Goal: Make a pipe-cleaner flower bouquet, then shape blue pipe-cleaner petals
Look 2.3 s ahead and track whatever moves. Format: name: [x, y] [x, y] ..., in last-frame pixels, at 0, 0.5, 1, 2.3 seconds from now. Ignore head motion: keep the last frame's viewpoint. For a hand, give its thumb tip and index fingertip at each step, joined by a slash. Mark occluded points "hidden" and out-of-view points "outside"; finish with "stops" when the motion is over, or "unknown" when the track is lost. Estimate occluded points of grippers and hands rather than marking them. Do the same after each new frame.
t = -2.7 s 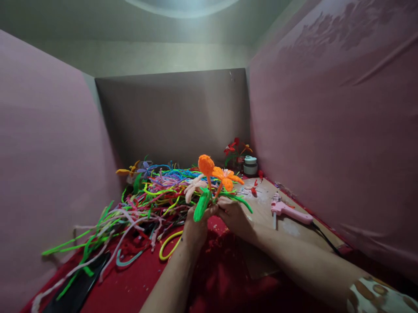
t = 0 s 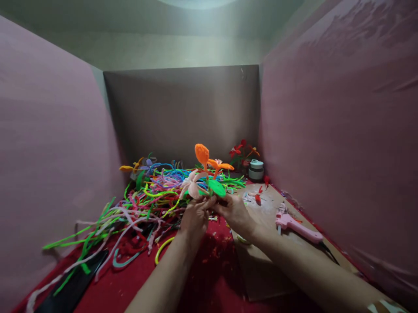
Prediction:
orange and pale pink pipe-cleaner bouquet: [206, 178] [217, 186] stops
left hand: [219, 196]/[217, 194] [221, 199]/[219, 194] [223, 204]/[226, 200] [222, 202]/[222, 198]
right hand: [212, 204]/[211, 207] [222, 207]/[216, 206] [220, 207]/[219, 210] [226, 202]/[223, 204]

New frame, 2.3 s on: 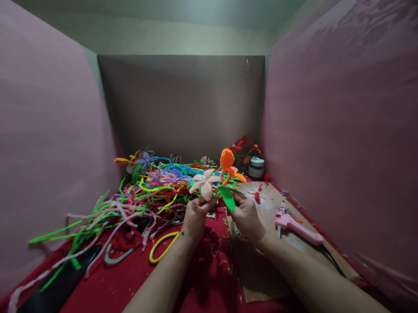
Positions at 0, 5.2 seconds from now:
orange and pale pink pipe-cleaner bouquet: [219, 183] [177, 155]
left hand: [221, 200]/[221, 196] [232, 273]/[238, 269]
right hand: [225, 200]/[222, 202] [188, 132]/[191, 140]

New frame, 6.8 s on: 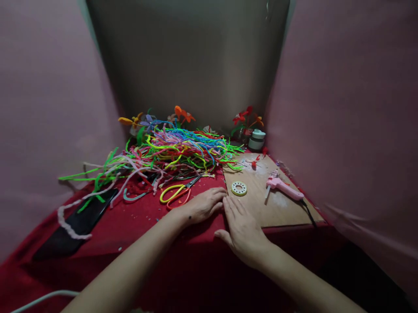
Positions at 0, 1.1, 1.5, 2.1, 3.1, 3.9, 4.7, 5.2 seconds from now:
blue pipe cleaner: hidden hidden hidden hidden hidden [191, 112] [217, 153] [214, 153]
left hand: [226, 204]/[231, 196] [106, 214]/[113, 212] [155, 170]/[160, 174] [189, 147]/[193, 144] [188, 139]/[192, 141] [178, 112]/[182, 113] [199, 166]/[200, 169] [192, 162]/[192, 169]
right hand: [215, 234]/[223, 203] [135, 296]/[135, 267] [151, 257]/[147, 254] [186, 190]/[187, 192] [185, 193]/[183, 197] [186, 191]/[183, 194] [206, 155]/[201, 160] [217, 147]/[215, 148]

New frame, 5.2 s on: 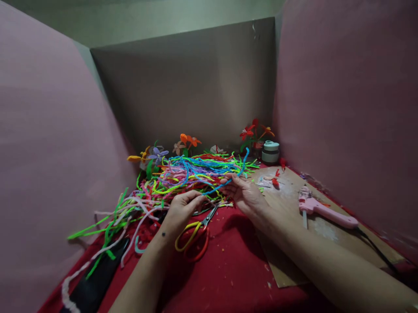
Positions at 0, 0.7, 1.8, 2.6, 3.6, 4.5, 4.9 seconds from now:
yellow and red handled scissors: [200, 230] [200, 230] [200, 230] [204, 230] [201, 214] [209, 213] [210, 213]
blue pipe cleaner: [229, 181] [239, 182] [237, 183] [240, 176] [243, 176] [249, 173] [247, 174]
left hand: [207, 197]/[208, 204] [210, 200]/[211, 201] [215, 202]/[218, 206] [199, 233]/[197, 228] [205, 214]/[207, 210] [206, 215]/[210, 212] [205, 216]/[211, 211]
right hand: [232, 174]/[230, 175] [218, 192]/[218, 193] [216, 199]/[217, 201] [221, 191]/[225, 192] [235, 185]/[234, 185] stops

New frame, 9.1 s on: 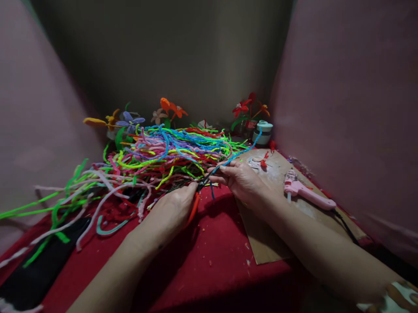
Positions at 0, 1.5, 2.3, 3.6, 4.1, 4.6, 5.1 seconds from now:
right hand: [218, 169]/[222, 167] [216, 171]/[216, 168] [214, 171]/[219, 170] [213, 173]/[215, 171] stops

